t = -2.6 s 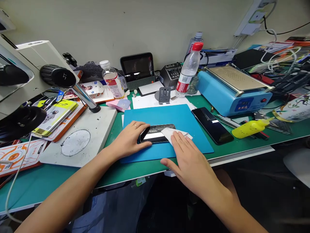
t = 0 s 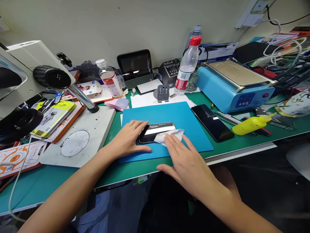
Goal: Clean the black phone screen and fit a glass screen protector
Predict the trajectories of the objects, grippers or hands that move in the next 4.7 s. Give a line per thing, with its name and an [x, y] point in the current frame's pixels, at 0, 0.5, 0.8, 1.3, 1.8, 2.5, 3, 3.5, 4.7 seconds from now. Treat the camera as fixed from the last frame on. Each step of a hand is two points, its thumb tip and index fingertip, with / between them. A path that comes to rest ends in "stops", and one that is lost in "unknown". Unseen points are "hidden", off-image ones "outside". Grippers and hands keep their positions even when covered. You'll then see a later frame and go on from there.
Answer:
white cleaning cloth: [169, 137] [179, 141] [178, 142] [179, 143] [172, 136] [155, 133] [143, 130] [168, 133] [167, 133]
left hand: [152, 151]/[150, 122] [152, 150]/[150, 122] [152, 149]/[150, 122] [150, 140]/[149, 122] [138, 127]/[146, 118] [136, 124]/[144, 118] [132, 121]/[140, 115] stops
right hand: [156, 166]/[163, 138] [169, 168]/[172, 139] [173, 167]/[174, 144] [180, 149]/[180, 137] [171, 128]/[167, 130] [154, 143]/[153, 138] [124, 156]/[132, 127] [156, 156]/[159, 128] [154, 161]/[156, 130]

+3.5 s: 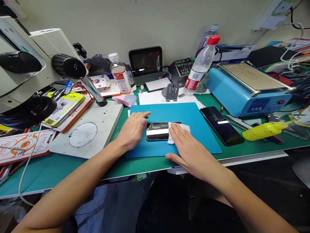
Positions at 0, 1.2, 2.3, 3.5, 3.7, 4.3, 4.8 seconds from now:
white cleaning cloth: [177, 132] [176, 133] [174, 127] [156, 124] [154, 130] [162, 126] [178, 132]
left hand: [146, 118]/[151, 113] [145, 118]/[150, 113] [147, 119]/[152, 115] [145, 117]/[152, 114] [144, 116]/[151, 113] [145, 115]/[151, 114] [142, 124]/[145, 114]
right hand: [164, 154]/[167, 127] [162, 160]/[165, 129] [154, 147]/[163, 121] [136, 141]/[147, 119] [135, 156]/[143, 127] [142, 144]/[151, 121] [165, 150]/[169, 125]

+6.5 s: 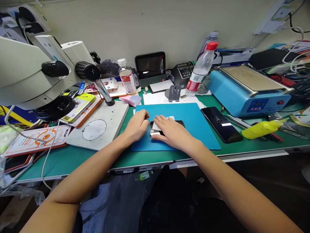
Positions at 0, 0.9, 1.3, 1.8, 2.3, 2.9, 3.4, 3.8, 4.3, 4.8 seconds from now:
white cleaning cloth: [163, 123] [159, 123] [161, 124] [163, 125] [159, 127] [156, 125] [157, 131] [177, 128] [185, 133] [185, 131]
left hand: [146, 121]/[148, 120] [144, 118]/[148, 117] [146, 118]/[149, 118] [146, 116]/[149, 117] [146, 116]/[149, 117] [147, 116]/[149, 118] [148, 117]/[150, 118] [150, 117]/[152, 120] [162, 131]/[158, 123] [161, 136]/[159, 124]
right hand: [152, 138]/[155, 122] [149, 137]/[152, 121] [151, 138]/[154, 122] [149, 138]/[153, 121] [146, 140]/[151, 122] [146, 138]/[150, 121] [143, 152]/[150, 126] [162, 144]/[172, 123] [168, 146]/[178, 126] [171, 144]/[180, 125]

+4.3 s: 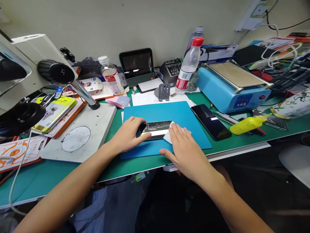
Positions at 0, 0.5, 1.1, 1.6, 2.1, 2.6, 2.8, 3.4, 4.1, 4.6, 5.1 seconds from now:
white cleaning cloth: [175, 133] [175, 131] [174, 129] [157, 128] [164, 130] [145, 127] [157, 132] [144, 129] [173, 138] [162, 136] [159, 135]
left hand: [151, 134]/[147, 125] [151, 138]/[148, 125] [152, 138]/[149, 125] [143, 127]/[146, 117] [134, 119]/[141, 111] [130, 118]/[140, 112] [130, 118]/[140, 111] [132, 118]/[141, 113] [133, 119]/[141, 111] stops
right hand: [158, 149]/[168, 126] [161, 147]/[170, 124] [163, 150]/[170, 124] [138, 157]/[147, 125] [151, 150]/[156, 125] [125, 151]/[138, 123] [143, 160]/[148, 128] [123, 171]/[133, 127] [166, 173]/[164, 133] [159, 169]/[151, 138] [158, 165]/[149, 138]

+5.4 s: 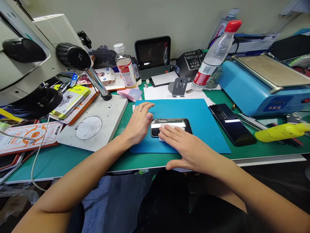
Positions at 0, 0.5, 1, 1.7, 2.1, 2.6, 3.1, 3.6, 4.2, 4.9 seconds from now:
white cleaning cloth: [168, 134] [170, 136] [167, 137] [158, 139] [160, 128] [165, 127] [178, 131] [165, 124] [180, 130] [161, 134]
left hand: [151, 113]/[156, 105] [149, 113]/[155, 105] [149, 113]/[156, 106] [145, 110]/[147, 120] [146, 110]/[148, 121] [147, 110]/[152, 120] [157, 116]/[158, 114] [157, 124]/[162, 110] [153, 128]/[156, 105] [149, 116]/[153, 103]
right hand: [165, 167]/[157, 135] [166, 160]/[158, 135] [163, 159]/[157, 134] [153, 162]/[148, 136] [148, 152]/[152, 122] [152, 151]/[158, 121] [169, 153]/[172, 126] [136, 150]/[150, 117] [166, 150]/[175, 123] [151, 161]/[152, 128]

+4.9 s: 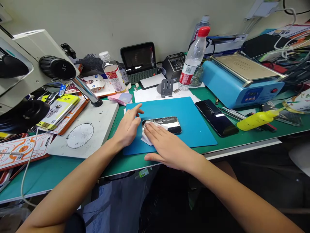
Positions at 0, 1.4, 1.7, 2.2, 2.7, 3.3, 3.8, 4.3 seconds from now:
white cleaning cloth: [151, 133] [165, 131] [171, 127] [162, 123] [147, 133] [157, 123] [156, 132] [160, 122]
right hand: [143, 160]/[143, 129] [155, 155]/[157, 127] [163, 145]/[167, 121] [147, 142]/[158, 116] [134, 162]/[140, 128] [143, 141]/[152, 116] [148, 159]/[150, 127] [145, 143]/[155, 116]

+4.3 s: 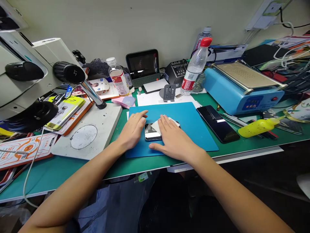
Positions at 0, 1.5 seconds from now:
white cleaning cloth: [163, 126] [150, 137]
right hand: [147, 146]/[158, 120] [134, 164]/[145, 131]

